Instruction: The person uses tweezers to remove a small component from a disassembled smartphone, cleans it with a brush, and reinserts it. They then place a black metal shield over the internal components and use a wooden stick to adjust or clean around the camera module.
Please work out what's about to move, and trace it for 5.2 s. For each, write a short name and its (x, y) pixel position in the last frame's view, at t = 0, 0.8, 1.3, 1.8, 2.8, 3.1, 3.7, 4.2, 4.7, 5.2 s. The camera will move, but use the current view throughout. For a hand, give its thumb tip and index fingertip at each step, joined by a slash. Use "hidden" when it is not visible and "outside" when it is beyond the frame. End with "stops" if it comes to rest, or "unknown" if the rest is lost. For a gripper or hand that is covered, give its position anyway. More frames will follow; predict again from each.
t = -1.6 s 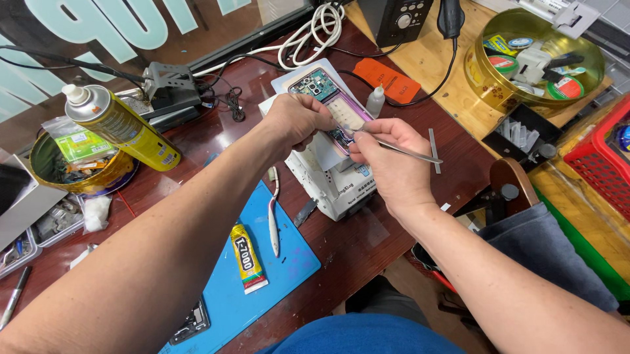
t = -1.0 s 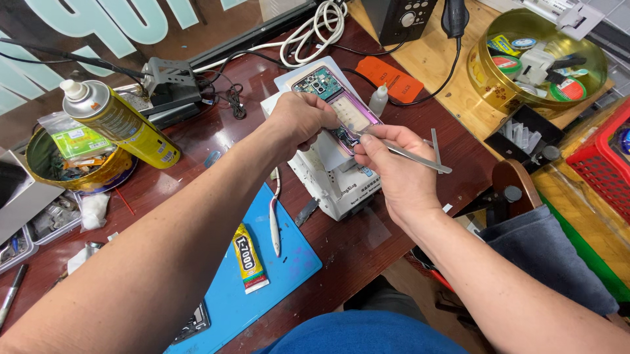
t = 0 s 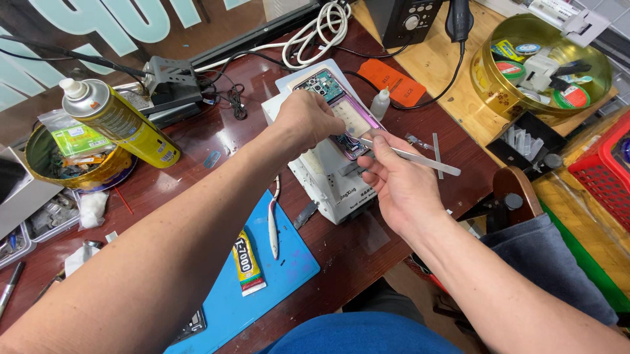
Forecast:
metal tweezers: (411, 156) (368, 93) (371, 105) (381, 94) (370, 102) (374, 100) (375, 99) (367, 100) (374, 98) (376, 96)
left hand: (342, 129)/(329, 127) (333, 132)/(326, 126) (346, 134)/(330, 131) (358, 133)/(339, 128) (360, 138)/(339, 130) (363, 139)/(340, 133) (362, 137)/(346, 130) (358, 136)/(344, 132) (359, 137)/(345, 131) (363, 140)/(347, 133)
right hand: (381, 138)/(372, 132) (369, 124)/(364, 116) (372, 136)/(370, 129) (377, 135)/(382, 124) (379, 136)/(388, 126) (378, 135)/(388, 126) (378, 138)/(393, 124) (372, 138)/(381, 118) (380, 141)/(391, 126) (380, 139)/(389, 125)

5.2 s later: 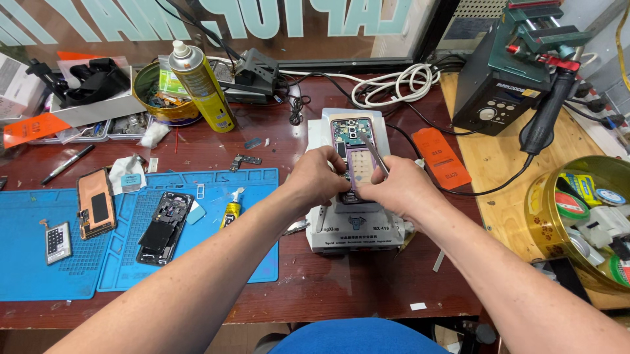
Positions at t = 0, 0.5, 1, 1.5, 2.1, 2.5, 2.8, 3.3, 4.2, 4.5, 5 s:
metal tweezers: (378, 157) (385, 160) (388, 167) (291, 188) (269, 216) (275, 211) (283, 212) (271, 208) (275, 215) stops
black phone shield with charging coil: (164, 224) (164, 224) (164, 224) (164, 224) (165, 205) (155, 199) (158, 188) (204, 232) hidden hidden hidden
small charging port circuit board: (246, 160) (246, 160) (246, 160) (246, 160) (246, 160) (246, 160) (246, 160) (246, 160) (290, 139) (287, 138) (268, 129)
left hand: (349, 187)/(342, 174) (349, 187)/(341, 173) (248, 237)/(243, 238) (231, 239)/(229, 249) (180, 218)/(150, 214) (163, 204)/(135, 203) (138, 177)/(165, 186) (221, 182)/(206, 180) (271, 142)/(264, 140) (286, 142)/(283, 136) (223, 117)/(236, 123)
right hand: (363, 193)/(378, 186) (374, 187)/(376, 184) (379, 189)/(392, 187) (284, 200)/(280, 195) (259, 221)/(268, 223) (265, 219)/(273, 219) (278, 212)/(277, 218) (252, 209)/(262, 197) (285, 138)/(277, 127) (300, 144)/(288, 136) (276, 127)/(268, 125)

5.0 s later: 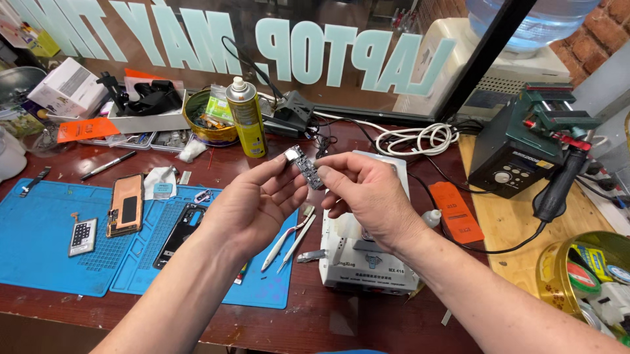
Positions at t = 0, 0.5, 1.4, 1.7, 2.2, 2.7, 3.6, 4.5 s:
white and pink toothbrush: (285, 237) (285, 237) (291, 237) (296, 238) (281, 161) (245, 93) (235, 87) (206, 97)
small charging port circuit board: (306, 168) (252, 159) (234, 167) (226, 166) (228, 151) (217, 146) (210, 140) (216, 148)
left hand: (278, 158)/(286, 163) (204, 145)/(221, 150) (184, 153)/(194, 152) (172, 150)/(181, 141) (178, 133)/(196, 123) (172, 119)/(190, 109) (152, 113)/(167, 112) (165, 118)/(177, 113)
right hand: (324, 172)/(315, 168) (230, 177)/(227, 164) (292, 231)/(300, 232) (296, 230)/(302, 238) (269, 161)/(274, 148) (242, 98)/(242, 78) (235, 92)/(233, 70) (210, 114)/(190, 71)

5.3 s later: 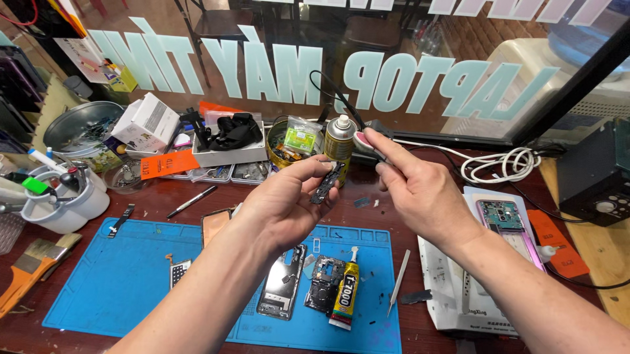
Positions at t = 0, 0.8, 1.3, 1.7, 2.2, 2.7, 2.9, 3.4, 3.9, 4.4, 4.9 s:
white and pink toothbrush: (382, 158) (378, 168) (383, 174) (356, 198) (351, 197) (363, 130) (356, 132) (352, 129) (351, 123) (353, 165) (357, 164)
small charging port circuit board: (326, 183) (327, 193) (325, 200) (319, 206) (314, 205) (307, 196) (306, 190) (312, 194) (314, 195) (314, 193) (322, 188)
left hand: (327, 164)/(327, 155) (325, 174)/(328, 166) (324, 182)/(326, 173) (326, 182)/(325, 175) (320, 179)/(316, 169) (304, 177)/(302, 175) (302, 173)/(303, 175) (309, 178)/(308, 179) (311, 178)/(311, 178) (311, 175)/(314, 166) (322, 168)/(324, 156)
right hand: (378, 179)/(364, 137) (369, 186)/(354, 140) (369, 196)/(359, 154) (363, 203)/(349, 161) (362, 200)/(347, 161) (362, 137)/(361, 111) (355, 136)/(349, 116) (353, 136)/(343, 117) (345, 128)/(333, 99) (359, 184)/(335, 139) (361, 181)/(345, 135)

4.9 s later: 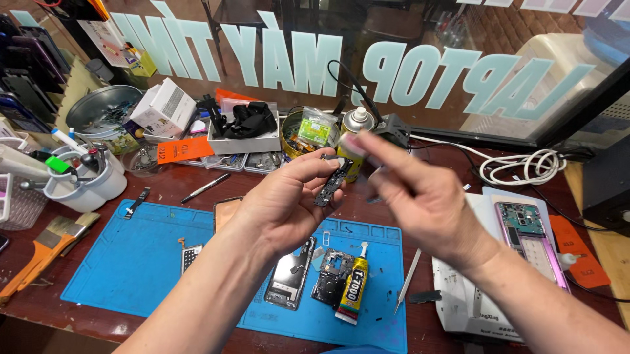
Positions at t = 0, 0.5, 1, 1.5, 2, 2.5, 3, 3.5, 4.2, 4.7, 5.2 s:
white and pink toothbrush: (371, 159) (374, 162) (379, 159) (385, 165) (381, 168) (374, 166) (380, 165) (396, 129) (368, 118) (371, 118) (356, 132)
small charging port circuit board: (333, 182) (332, 181) (332, 186) (331, 186) (326, 186) (324, 191) (322, 190) (311, 196) (315, 186) (321, 178) (313, 189)
left hand: (334, 161)/(337, 149) (332, 162)/(333, 150) (331, 165)/(329, 153) (330, 168)/(329, 157) (329, 170)/(328, 160) (327, 172)/(325, 162) (322, 175)/(325, 171) (309, 178)/(310, 181) (307, 171)/(312, 162) (316, 171)/(317, 142) (320, 178)/(318, 170)
right hand: (374, 177)/(360, 128) (378, 182)/(361, 135) (376, 179)/(363, 135) (381, 191)/(367, 146) (387, 196)/(364, 152) (381, 193)/(358, 148) (382, 189)/(357, 143) (389, 135)/(389, 108) (374, 124)/(365, 113) (372, 126)/(361, 110) (362, 157)/(330, 124)

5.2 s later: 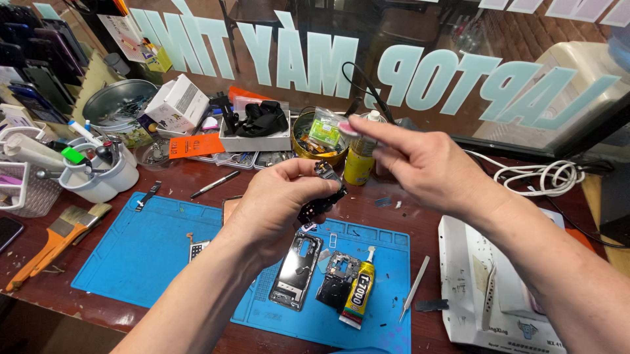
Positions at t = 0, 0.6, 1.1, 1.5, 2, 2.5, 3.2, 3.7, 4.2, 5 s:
white and pink toothbrush: (372, 140) (355, 172) (368, 173) (385, 170) (378, 158) (386, 121) (381, 123) (358, 158) (368, 172) (382, 122)
small charging port circuit board: (326, 195) (323, 202) (340, 207) (346, 210) (340, 207) (328, 211) (338, 220) (334, 210) (339, 211) (329, 219)
left hand: (334, 185)/(332, 176) (338, 187)/(338, 175) (352, 203)/(348, 191) (355, 205)/(351, 193) (347, 204)/(343, 190) (335, 202)/(330, 196) (347, 212)/(342, 205) (339, 202)/(337, 194) (346, 203)/(344, 193) (333, 201)/(324, 197)
right hand: (377, 165)/(346, 130) (377, 174)/(350, 139) (387, 183)/(361, 147) (385, 184)/(365, 153) (384, 172)/(368, 147) (389, 126)/(383, 119) (390, 131)/(380, 120) (366, 174)/(344, 145) (359, 187)/(332, 158) (388, 130)/(382, 118)

